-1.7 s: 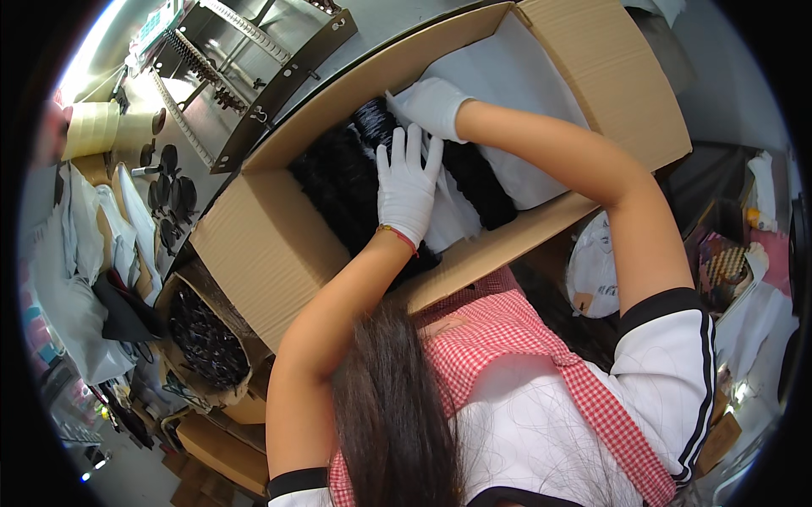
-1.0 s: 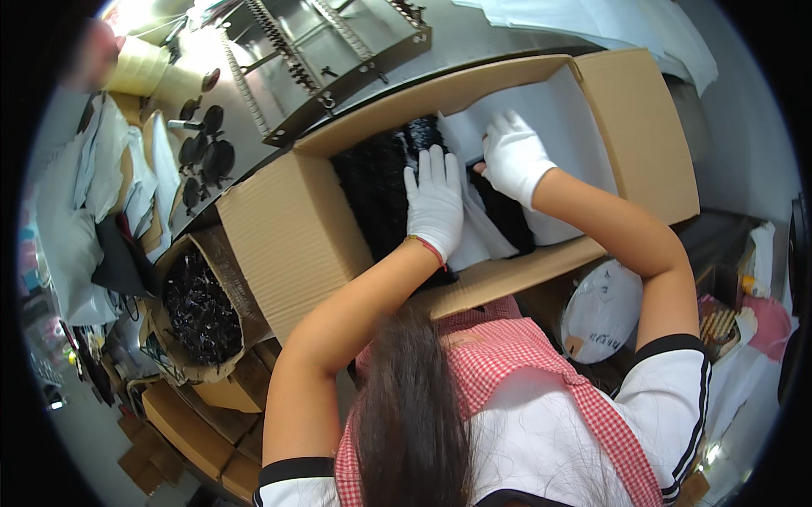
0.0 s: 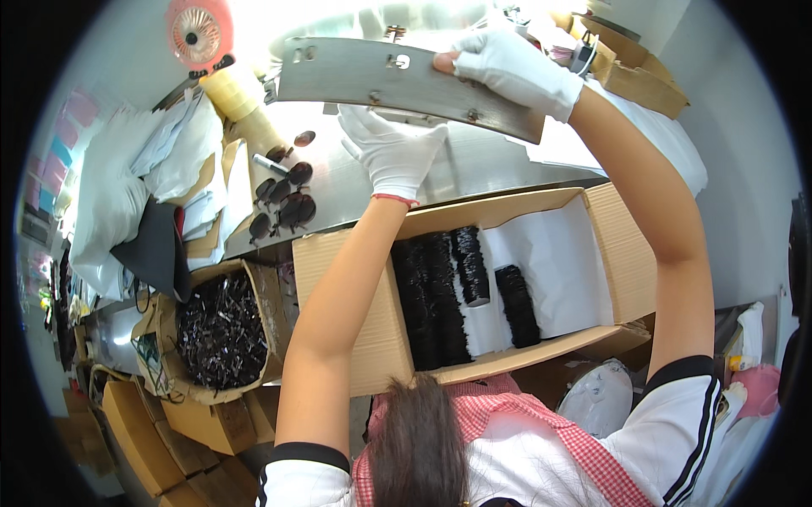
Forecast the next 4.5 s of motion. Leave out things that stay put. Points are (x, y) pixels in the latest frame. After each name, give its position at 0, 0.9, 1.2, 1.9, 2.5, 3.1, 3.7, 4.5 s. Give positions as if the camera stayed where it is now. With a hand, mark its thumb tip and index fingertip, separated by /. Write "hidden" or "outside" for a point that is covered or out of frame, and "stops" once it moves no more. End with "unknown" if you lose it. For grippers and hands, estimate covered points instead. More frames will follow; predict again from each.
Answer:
empty metal slotted rack: (406, 82) (467, 85) (426, 86) (157, 309) (193, 330) (237, 273) (473, 266) outside
thin metal rods: hidden hidden hidden hidden (411, 174) (687, 206) hidden hidden
left hand: (437, 126)/(348, 98) (470, 116)/(390, 76) (399, 93)/(352, 20) (162, 335)/(133, 291) (185, 351)/(169, 308) (197, 307)/(187, 242) (437, 277)/(497, 185) (472, 355)/(521, 349)
right hand: (434, 68)/(442, 70) (571, 43)/(573, 46) (582, 77)/(581, 78) (312, 142)/(311, 154) (406, 111)/(394, 110) (747, 224)/(739, 228) (555, 323)/(575, 282) outside

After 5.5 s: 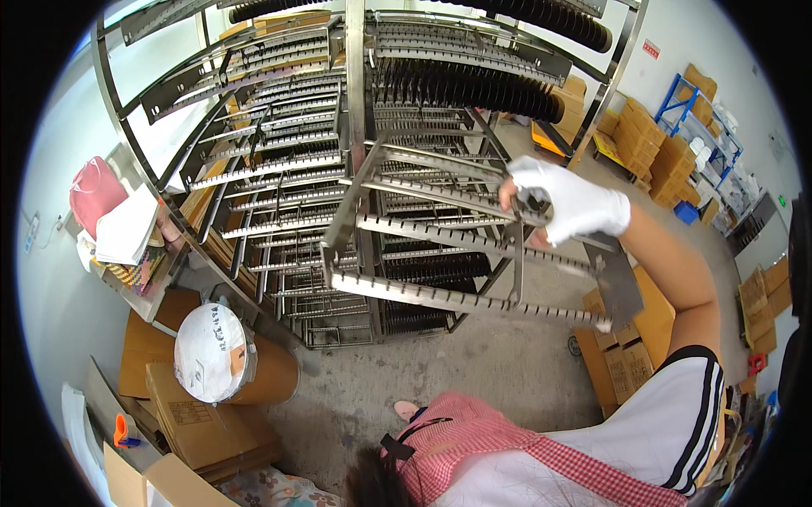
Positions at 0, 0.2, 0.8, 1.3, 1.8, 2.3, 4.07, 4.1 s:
empty metal slotted rack: (469, 234) (490, 191) (452, 156) (452, 156) hidden hidden hidden hidden
metal rack loaded with dark lenses: (520, 15) (520, 15) outside (589, 96) (233, 506) hidden hidden hidden
right hand: (540, 240)/(513, 211) (527, 185)/(499, 167) outside (667, 33)/(649, 21) (250, 378)/(229, 372) unknown

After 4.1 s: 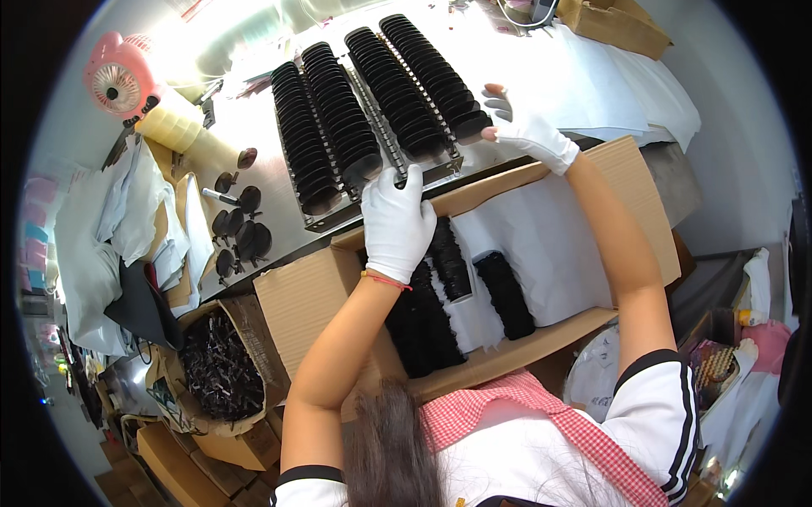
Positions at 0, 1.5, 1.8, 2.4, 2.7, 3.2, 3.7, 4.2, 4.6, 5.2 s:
stack of dark sunglass lenses: (462, 112) (433, 86) (430, 96) (453, 87) (429, 207) (428, 181) stops
left hand: (420, 201)/(414, 168) (424, 176)/(418, 158) (430, 184)/(432, 171) (426, 172)/(426, 160) (393, 165)/(418, 164) (434, 178)/(428, 165) (439, 187)/(438, 171) (400, 156)/(404, 145) (447, 185)/(433, 168) (442, 198)/(447, 175)
right hand: (482, 134)/(483, 89) (441, 96)/(431, 62) (437, 111)/(418, 79) (459, 99)/(446, 73) (430, 180)/(422, 145) (415, 76)/(400, 49) (405, 75)/(388, 63) (445, 187)/(411, 167) (402, 43)/(409, 17) (391, 52)/(390, 46)

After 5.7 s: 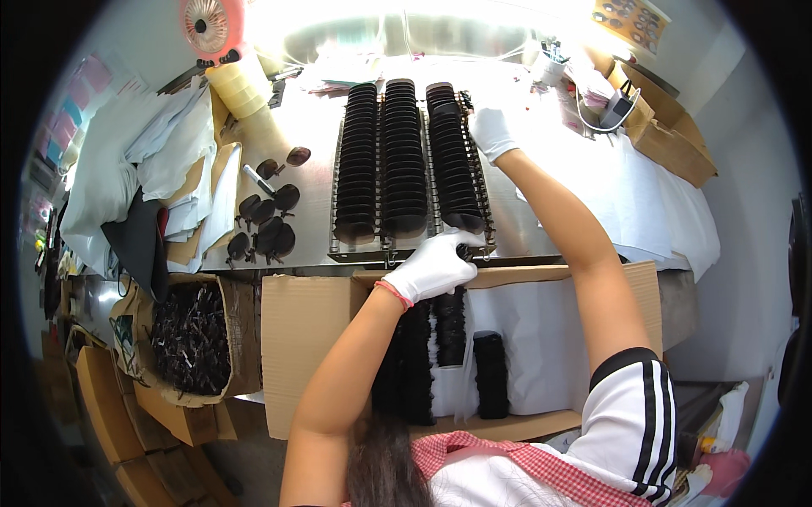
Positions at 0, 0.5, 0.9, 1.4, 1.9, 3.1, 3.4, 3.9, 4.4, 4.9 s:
stack of dark sunglass lenses: (464, 252) (465, 256) (506, 325) (490, 311) (484, 330) hidden hidden hidden hidden hidden
stack of dark sunglass lenses: (403, 215) (403, 215) (403, 215) (403, 215) (403, 215) (394, 207) (399, 209) (382, 250) (387, 244) (371, 251)
left hand: (469, 270)/(479, 249) (489, 266)/(487, 245) (485, 308)/(491, 285) (464, 362)/(462, 345) (357, 280)/(321, 257) (358, 229)/(337, 210) (362, 243)/(338, 224) (390, 240)/(385, 228) (394, 242)/(396, 232) (391, 235)/(393, 224)
right hand: (468, 118)/(470, 123) (508, 113)/(505, 94) (495, 342)/(509, 306) (493, 323)/(494, 299) (475, 339)/(478, 312) (405, 223)/(398, 188) (422, 219)/(402, 189) (414, 169)/(433, 139) (402, 173)/(395, 138) (408, 163)/(394, 136)

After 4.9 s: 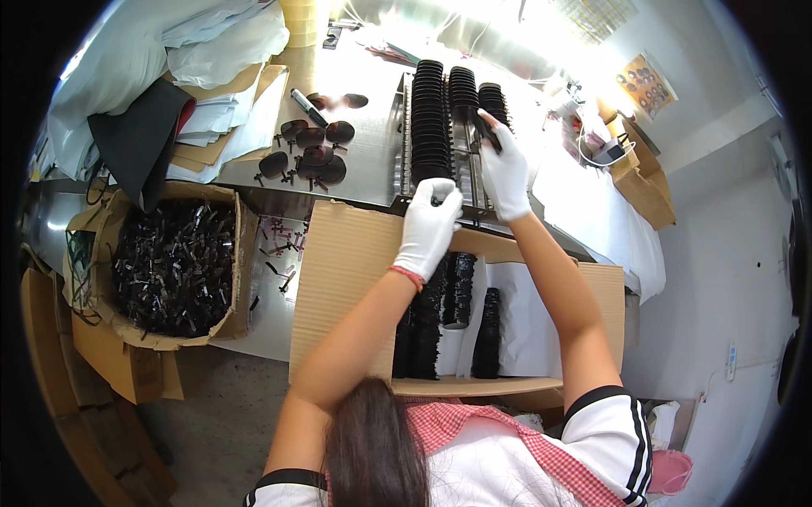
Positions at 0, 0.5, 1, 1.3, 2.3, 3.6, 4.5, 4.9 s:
stack of dark sunglass lenses: (438, 199) (484, 204) (482, 208) (485, 208) (416, 185) (320, 138) (482, 218) (481, 213)
left hand: (457, 191)/(455, 183) (491, 207)/(483, 186) (485, 218)/(480, 201) (486, 218)/(482, 201) (436, 180)/(433, 163) (348, 145)/(332, 135) (488, 225)/(472, 208) (487, 225)/(476, 210)
right hand: (485, 139)/(482, 115) (468, 111)/(487, 92) (451, 118)/(444, 94) (457, 117)/(449, 92) (477, 86)/(472, 76) (389, 157)/(388, 134) (451, 86)/(457, 71) (442, 91)/(453, 77)

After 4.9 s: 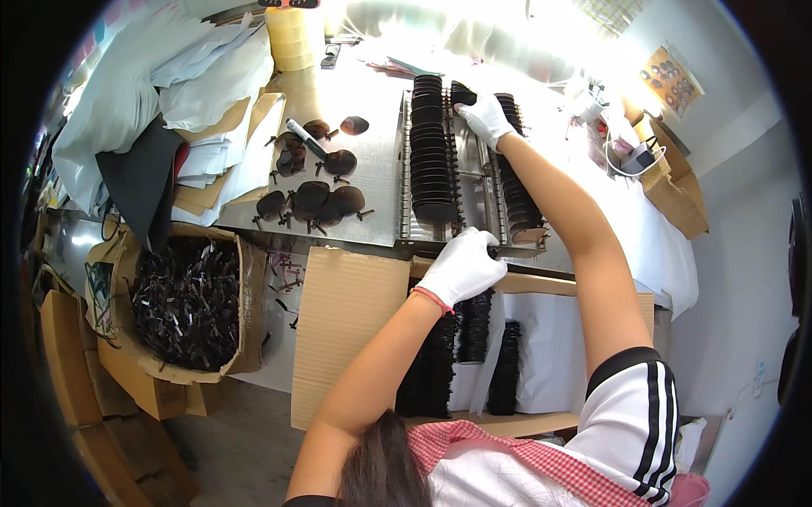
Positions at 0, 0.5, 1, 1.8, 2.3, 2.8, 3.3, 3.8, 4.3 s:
stack of dark sunglass lenses: (492, 251) (491, 248) (518, 352) (510, 315) stops
stack of dark sunglass lenses: (434, 203) (434, 203) (434, 203) (434, 203) (446, 194) (446, 182) (456, 235) (323, 350) (325, 338)
left hand: (501, 262)/(490, 242) (509, 257)/(500, 234) (508, 335)/(511, 319) (412, 212)/(399, 153) (441, 212)/(404, 195) (419, 214)/(412, 204) (431, 240)/(427, 227) (310, 311)/(327, 322) (333, 306)/(330, 289)
right hand: (450, 106)/(462, 88) (499, 102)/(494, 83) (502, 369)/(518, 335) (504, 322)/(510, 304) (467, 241)/(471, 241) (467, 245)/(469, 239) (445, 259)/(458, 239) (288, 326)/(305, 309) (332, 337)/(307, 285)

